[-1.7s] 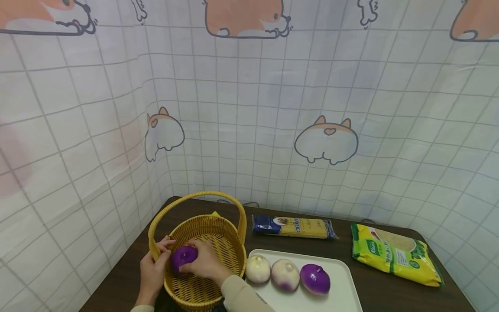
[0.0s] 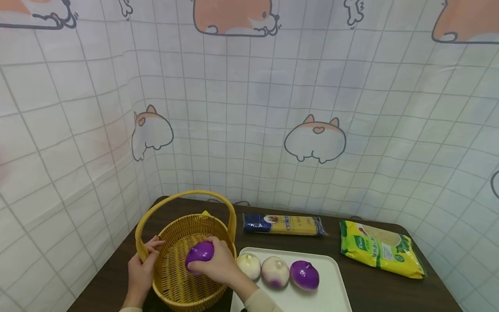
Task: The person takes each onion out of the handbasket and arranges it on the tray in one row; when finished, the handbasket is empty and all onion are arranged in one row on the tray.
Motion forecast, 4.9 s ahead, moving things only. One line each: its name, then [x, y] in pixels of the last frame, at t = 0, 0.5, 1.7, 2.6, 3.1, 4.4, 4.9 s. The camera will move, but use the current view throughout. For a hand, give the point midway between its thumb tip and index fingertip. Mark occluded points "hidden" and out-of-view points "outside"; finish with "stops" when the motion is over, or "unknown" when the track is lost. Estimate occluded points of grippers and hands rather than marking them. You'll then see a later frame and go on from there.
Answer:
purple onion: [200, 257] [214, 263] [271, 266] [315, 265] [337, 269] [336, 278] [336, 279]
right hand: [198, 249] [211, 252] [268, 255] [312, 252] [333, 256] [331, 266] [330, 266]

